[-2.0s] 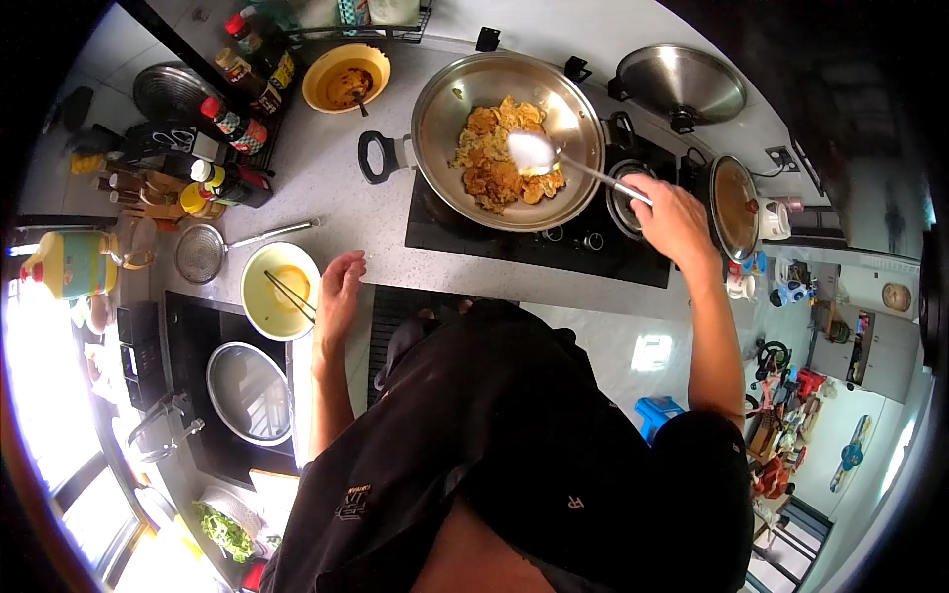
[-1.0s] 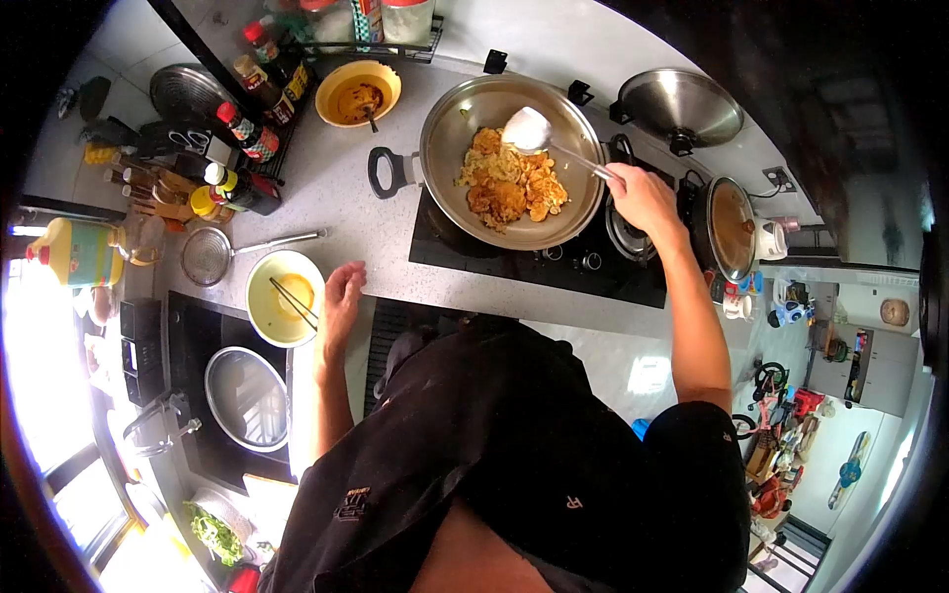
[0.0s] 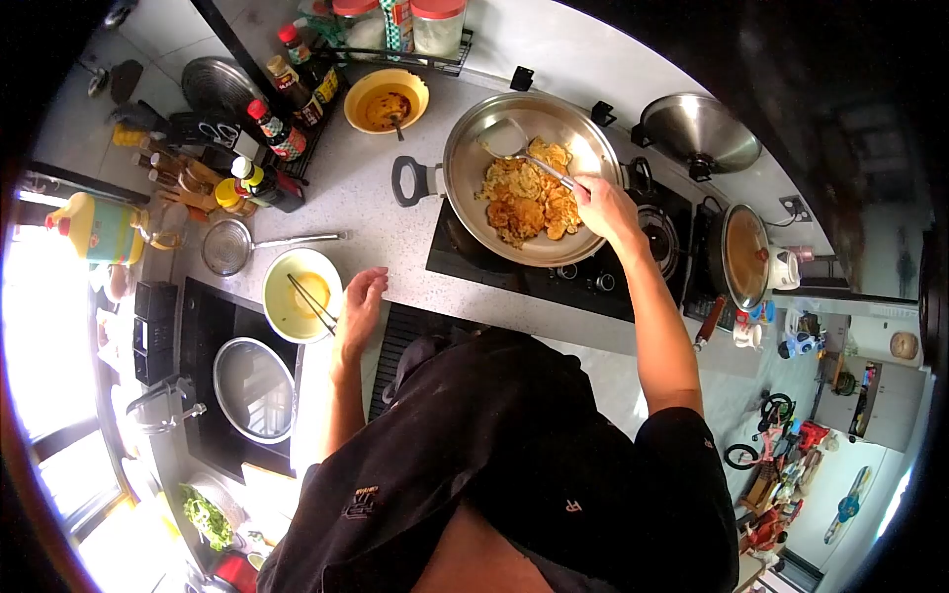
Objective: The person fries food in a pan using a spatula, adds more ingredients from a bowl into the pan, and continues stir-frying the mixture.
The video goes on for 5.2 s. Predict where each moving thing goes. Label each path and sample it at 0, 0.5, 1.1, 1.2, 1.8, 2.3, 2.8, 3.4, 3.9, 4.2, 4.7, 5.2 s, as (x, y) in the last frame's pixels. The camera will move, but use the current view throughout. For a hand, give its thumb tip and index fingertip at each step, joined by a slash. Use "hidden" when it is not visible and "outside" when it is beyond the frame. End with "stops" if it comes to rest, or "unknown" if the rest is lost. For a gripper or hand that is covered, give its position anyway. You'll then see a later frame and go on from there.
metal spatula: (537, 163) (544, 182) (598, 187) (608, 190) (585, 226) (580, 261) (590, 231) (578, 207) (571, 174) (586, 172) (572, 158) (530, 147)
pair of dark chopsticks: (311, 302) (311, 302) (311, 302) (311, 302) (311, 302) (311, 302) (311, 302) (311, 302) (311, 302) (315, 307) (283, 335) (296, 395)
left hand: (381, 280)/(385, 272) (382, 277)/(386, 271) (509, 264)/(528, 261) (529, 243)/(546, 254) (561, 279)/(581, 299) (552, 288)/(565, 291) (501, 343)/(512, 334) (407, 369)/(413, 369) (323, 358)/(343, 349) (325, 322)/(343, 316) (310, 369)/(315, 361) (334, 420)/(317, 417)
right hand: (581, 189)/(580, 193) (594, 200)/(592, 199) (608, 283)/(629, 245) (596, 301)/(628, 260) (579, 323)/(606, 283) (581, 331)/(598, 293) (605, 309)/(605, 278) (600, 268)/(594, 251) (597, 234)/(587, 219) (616, 234)/(609, 219) (609, 216)/(600, 202) (579, 200)/(571, 191)

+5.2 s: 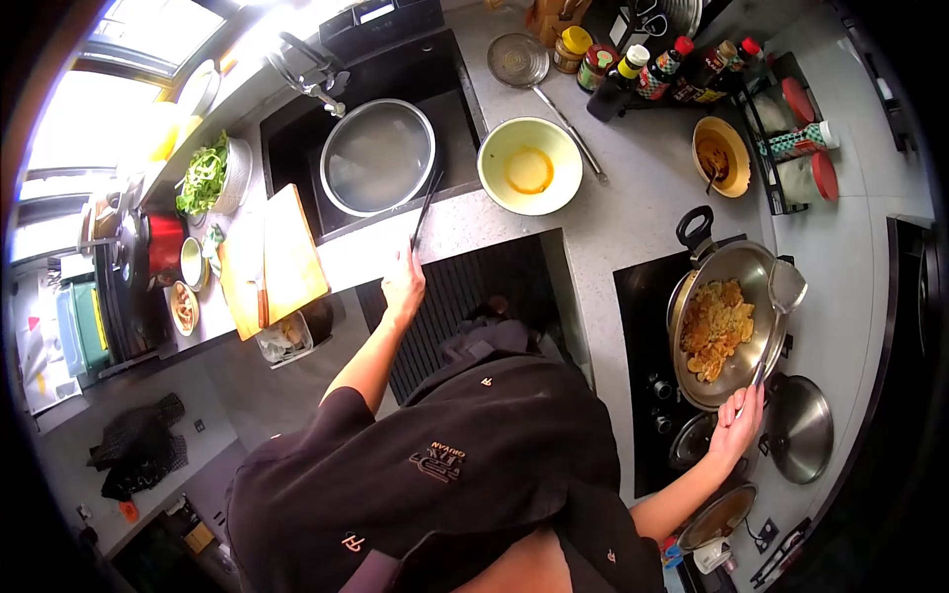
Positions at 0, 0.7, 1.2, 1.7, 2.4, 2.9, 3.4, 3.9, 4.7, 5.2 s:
metal spatula: (774, 326) (787, 370) (767, 399) (745, 350) (760, 374) (785, 394) (812, 388) (771, 373) (798, 390) (796, 395)
pale green bowl: (529, 166) (529, 166) (533, 162) (558, 161) (742, 229) (776, 315) (757, 312) (771, 302) (779, 305) (759, 325)
pair of dark chopsticks: (426, 209) (459, 211) (479, 230) (510, 258) stops
left hand: (415, 258)/(406, 239) (447, 214)/(426, 191) (495, 173)/(493, 167) (507, 175)/(506, 159) (703, 221)/(712, 179) (759, 301)/(769, 283) (747, 292)/(753, 276) (758, 285)/(771, 261) (748, 302)/(752, 303) (739, 312)/(749, 294)
right hand: (754, 385)/(755, 374) (762, 420)/(764, 408) (763, 441)/(766, 437) (747, 392)/(739, 394) (749, 432)/(740, 427) (780, 443)/(773, 440) (792, 451)/(809, 438) (737, 444)/(761, 426) (768, 453)/(789, 437) (767, 457)/(786, 441)

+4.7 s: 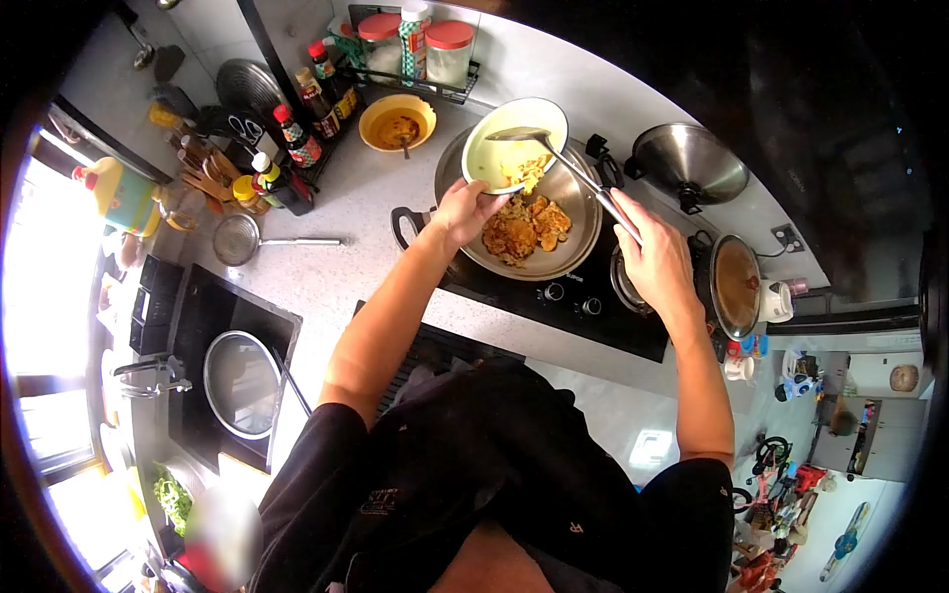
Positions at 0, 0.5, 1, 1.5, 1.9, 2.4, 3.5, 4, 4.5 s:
metal spatula: (571, 168) (580, 170) (572, 189) (566, 192) (547, 169) (564, 160) (529, 167) (565, 181) (583, 182)
pale green bowl: (515, 145) (523, 174) (513, 154) (516, 158) (508, 143) (504, 138) (498, 132) (526, 134) (458, 106)
left hand: (485, 179)/(495, 174) (492, 193)/(487, 172) (478, 175)/(473, 144) (483, 174)/(475, 144) (476, 164)/(471, 144) (488, 167)/(466, 141) (460, 157)/(452, 127) (490, 148)/(503, 112) (431, 136)/(416, 111)
right hand: (624, 228)/(621, 195) (633, 230)/(628, 200) (636, 246)/(630, 224) (632, 242)/(625, 229) (612, 223)/(607, 197) (605, 209)/(603, 194) (593, 229)/(582, 191) (610, 225)/(600, 195) (627, 230)/(624, 210)

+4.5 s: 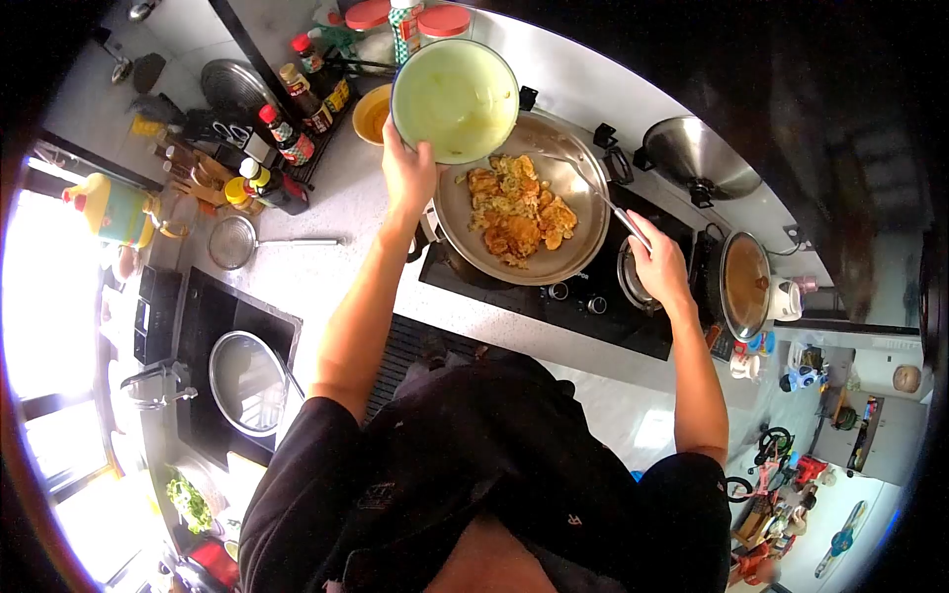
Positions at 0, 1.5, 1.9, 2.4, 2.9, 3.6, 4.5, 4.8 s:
metal spatula: (590, 184) (599, 188) (552, 200) (587, 180) (582, 181) (585, 195) (568, 195) (550, 182)
pale green bowl: (454, 101) (361, 152) (313, 210) (320, 205) (320, 218) (333, 224) (333, 214) (339, 206)
left hand: (424, 136)/(407, 109) (340, 198)/(323, 183) (299, 258)/(281, 244) (305, 254)/(289, 237) (305, 266)/(288, 248) (317, 271)/(299, 253) (315, 259)/(300, 242) (319, 256)/(309, 240)
right hand: (635, 238)/(633, 214) (645, 213)/(646, 215) (594, 216)/(586, 229) (622, 220)/(627, 205) (628, 221)/(628, 218) (634, 206)/(638, 210) (603, 231)/(606, 212) (599, 230)/(602, 215)

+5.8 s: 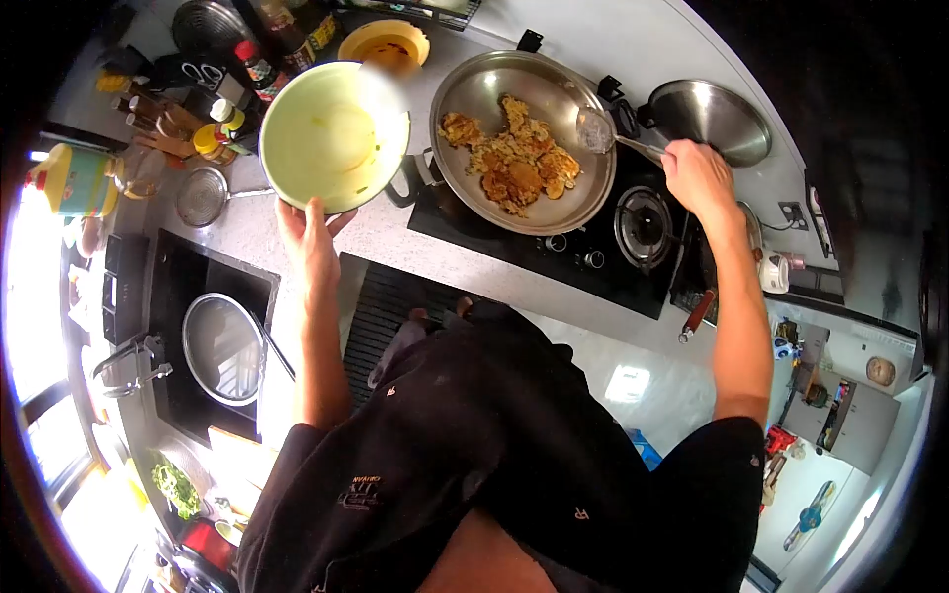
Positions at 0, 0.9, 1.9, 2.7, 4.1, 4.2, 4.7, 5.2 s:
metal spatula: (621, 139) (605, 182) (595, 129) (599, 85) (572, 126) (591, 116) (551, 133) (587, 120)
pale green bowl: (334, 138) (352, 123) (494, 100) (496, 101) (497, 101) (499, 99) (505, 88) (503, 93)
left hand: (317, 194)/(303, 177) (324, 173)/(313, 155) (451, 132)/(441, 104) (448, 127)/(439, 94) (447, 111)/(449, 91) (445, 111)/(447, 91) (452, 112)/(450, 88) (447, 118)/(441, 79)
right hand: (669, 157)/(676, 159) (661, 208)/(656, 216) (667, 212)/(669, 193) (684, 168)/(685, 142) (653, 196)/(653, 168) (669, 196)/(670, 167) (623, 228)/(617, 190) (666, 221)/(660, 180)

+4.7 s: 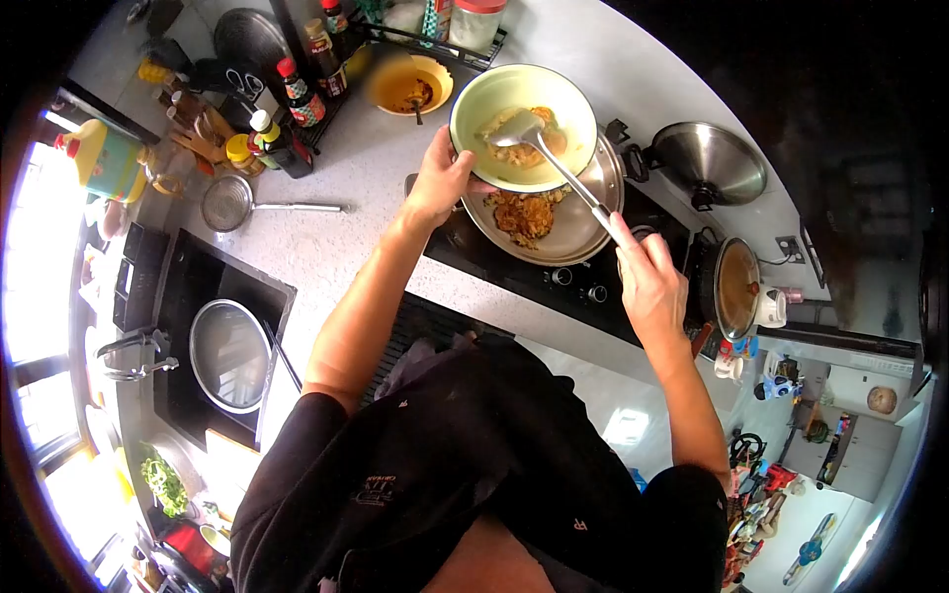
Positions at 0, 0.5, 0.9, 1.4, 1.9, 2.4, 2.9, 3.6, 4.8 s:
metal spatula: (562, 169) (594, 157) (622, 157) (606, 193) (631, 198) (660, 197) (630, 207) (639, 211) (610, 171)
pale green bowl: (523, 127) (522, 132) (541, 134) (561, 156) (584, 136) (521, 116) (592, 140) (301, 232) (311, 236)
left hand: (476, 147)/(475, 125) (471, 152)/(467, 116) (491, 144)/(489, 109) (530, 149)/(538, 117) (545, 145)/(567, 110) (481, 145)/(472, 109) (544, 149)/(566, 112) (291, 263)/(279, 262) (292, 290)/(282, 288)
right hand: (623, 254)/(618, 219) (662, 248)/(656, 210) (670, 241)/(674, 209) (663, 241)/(657, 217) (680, 224)/(671, 205) (718, 244)/(712, 219) (675, 263)/(674, 236) (686, 219)/(694, 227) (655, 205)/(656, 189)

